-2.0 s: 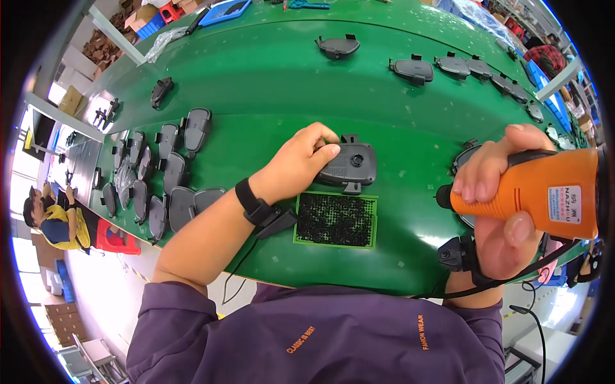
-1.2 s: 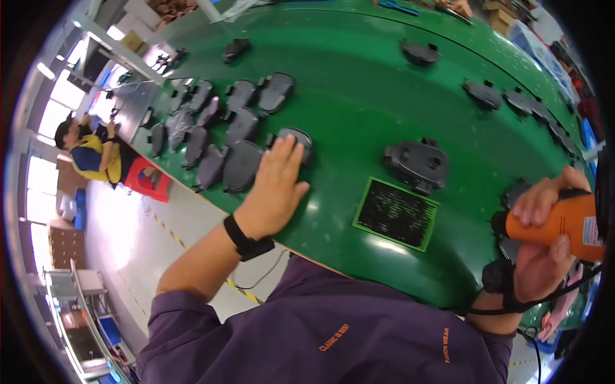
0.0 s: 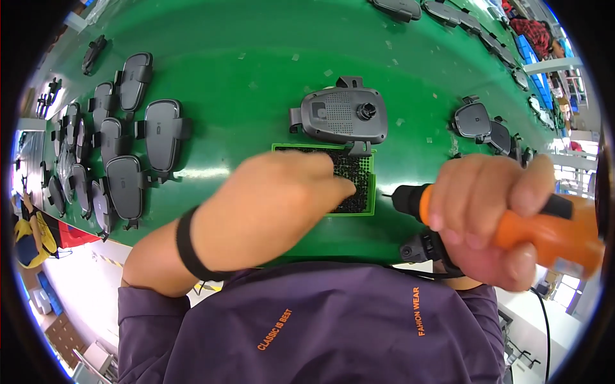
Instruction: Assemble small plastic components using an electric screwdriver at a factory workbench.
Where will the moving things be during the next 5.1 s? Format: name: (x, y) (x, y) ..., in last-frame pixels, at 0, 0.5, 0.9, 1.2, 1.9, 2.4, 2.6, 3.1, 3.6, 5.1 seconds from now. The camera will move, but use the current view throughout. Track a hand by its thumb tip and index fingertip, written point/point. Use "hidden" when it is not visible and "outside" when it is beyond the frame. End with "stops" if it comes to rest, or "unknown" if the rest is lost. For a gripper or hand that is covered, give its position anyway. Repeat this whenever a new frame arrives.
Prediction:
orange electric screwdriver: (514, 223) (550, 170) (522, 163) (525, 174) (519, 79) (508, 50) (500, 45) (502, 67) (532, 146) (451, 88)
black plastic phone holder: (342, 115) (342, 115) (342, 115) (342, 115) (355, 111) (352, 117) (353, 115) (348, 117) stops
left hand: (314, 209)/(340, 190) (338, 201)/(339, 192) (347, 192)/(343, 175) (359, 199)/(353, 179) (339, 150)/(353, 104) (327, 151)/(347, 113) (328, 149)/(349, 112) (328, 150)/(347, 112) (320, 212)/(326, 199) (329, 147)/(330, 78)
right hand: (513, 283)/(526, 202) (580, 263)/(595, 157) (571, 243)/(581, 129) (570, 257)/(585, 133) (560, 88)/(503, 9) (510, 41)/(467, 5) (502, 45)/(465, 25) (491, 62)/(459, 34) unknown

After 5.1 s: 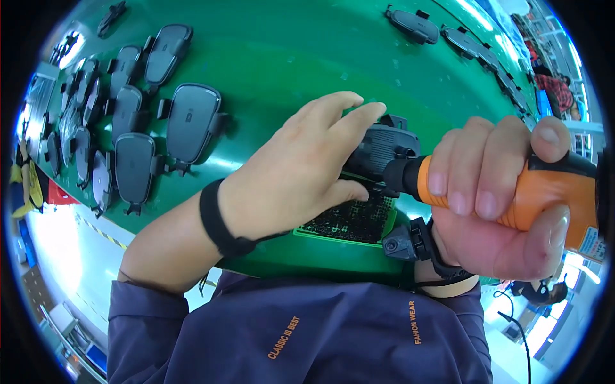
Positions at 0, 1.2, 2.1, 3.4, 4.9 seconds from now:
orange electric screwdriver: (509, 190) (477, 180) hidden hidden (524, 210)
left hand: (360, 178)/(381, 114) (355, 173)/(370, 120) (346, 230)/(351, 224) (396, 225)/(464, 176) (355, 179)/(384, 145)
right hand: (533, 282)/(548, 174) (498, 195)/(465, 133) unknown

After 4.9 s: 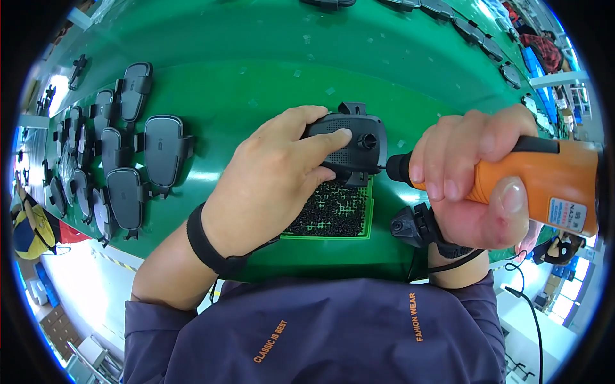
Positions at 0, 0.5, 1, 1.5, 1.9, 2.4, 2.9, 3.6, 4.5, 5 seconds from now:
orange electric screwdriver: (504, 178) (511, 180) (536, 235) (542, 220) (542, 221) (524, 224) (524, 237) (432, 35) (434, 31) (587, 260)
black plastic phone holder: (344, 144) (342, 146) (338, 142) (338, 142) (338, 142) (338, 142) (338, 142) (327, 145) (323, 142) (340, 152)
left hand: (320, 173)/(341, 134) (321, 173)/(339, 133) (314, 221)/(315, 215) (321, 223)/(320, 215) (322, 222)/(324, 211) (328, 196)/(333, 156) (334, 205)/(348, 142) (330, 161)/(319, 117) (330, 163)/(319, 121) (328, 169)/(317, 103)
right hand: (516, 192)/(488, 130) (507, 197)/(481, 130) (555, 301)/(578, 197) unknown

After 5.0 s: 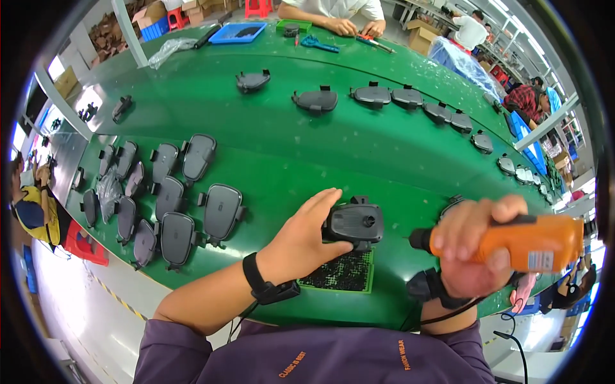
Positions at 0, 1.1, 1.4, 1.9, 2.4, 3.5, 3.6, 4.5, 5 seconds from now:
orange electric screwdriver: (504, 242) (521, 238) (525, 236) (527, 245) (527, 254) (488, 243) (484, 243) (484, 258) (466, 260)
black plastic phone holder: (354, 222) hidden hidden hidden (200, 107) stops
black plastic phone holder: (254, 82) (254, 82) (255, 78) (299, 83) (349, 224) (353, 219) stops
left hand: (342, 239)/(338, 193) (207, 95)/(207, 72) (226, 89)/(242, 73) (279, 85)/(284, 73) (348, 214)/(363, 200) (353, 281)/(353, 273) (355, 275)/(355, 268) (356, 271)/(358, 264) (366, 280)/(361, 268)
right hand: (497, 258)/(493, 192) (495, 265)/(514, 217) (482, 268)/(512, 216) (521, 278)/(535, 222) (531, 271)/(534, 213) (493, 270)/(483, 205) (488, 270)/(478, 206) (483, 299)/(476, 241) (476, 308)/(469, 244)

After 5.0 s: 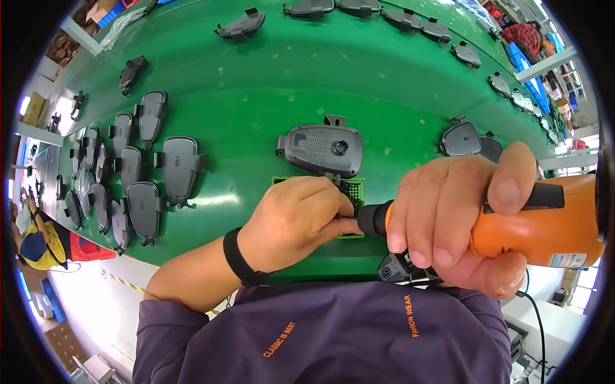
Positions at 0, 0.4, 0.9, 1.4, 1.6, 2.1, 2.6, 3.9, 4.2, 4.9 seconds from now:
orange electric screwdriver: (495, 221) (531, 237) (533, 236) (492, 97) (479, 88) (451, 76) (451, 80) (349, 147) (331, 103) (298, 120)
black plastic phone holder: (323, 150) (323, 150) (323, 150) (326, 150) (326, 152) (326, 151) (327, 151) (317, 145) (311, 149) (320, 144)
left hand: (353, 228)/(344, 214) (347, 230)/(344, 218) (326, 225)/(327, 218) (312, 185)/(307, 176) (314, 187)/(307, 176) (315, 186)/(308, 175) (320, 183)/(310, 174) (307, 183)/(294, 159) (311, 176)/(297, 111) (314, 172)/(309, 125)
right hand: (502, 303)/(500, 193) (475, 310)/(490, 203) (557, 257)/(569, 171) (482, 81)/(446, 46) (449, 64)/(426, 43) (411, 62)/(399, 58) (408, 77)/(399, 76) (418, 245)/(339, 74) (353, 93)/(306, 36) (272, 136)/(288, 97)

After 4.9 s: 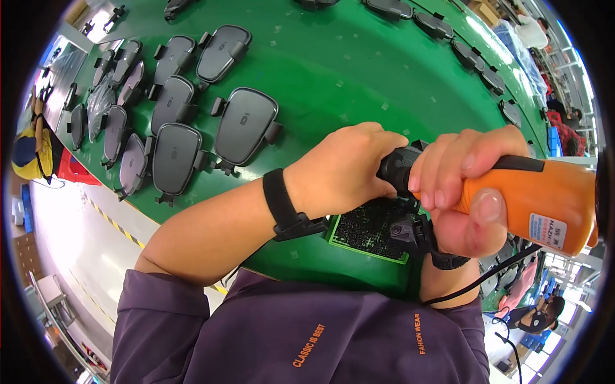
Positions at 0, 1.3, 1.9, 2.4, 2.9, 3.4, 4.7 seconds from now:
orange electric screwdriver: (500, 192) (547, 263) (529, 275) (541, 255) (535, 230) (528, 236) (533, 154)
black plastic phone holder: (404, 168) (411, 176) (411, 176) (411, 176) (412, 178) (410, 178) (401, 173)
left hand: (388, 192)/(400, 145) (383, 238)/(385, 232) (397, 248)/(404, 235) (397, 216)/(416, 207) (399, 186)/(419, 174) (401, 187)/(418, 173) (393, 181)/(390, 138)
right hand: (491, 200)/(475, 152) (545, 282)/(555, 203) (525, 324)/(551, 259) (549, 268)/(549, 199) (531, 230)/(520, 189) (522, 236)/(511, 204) (523, 133)/(498, 88)

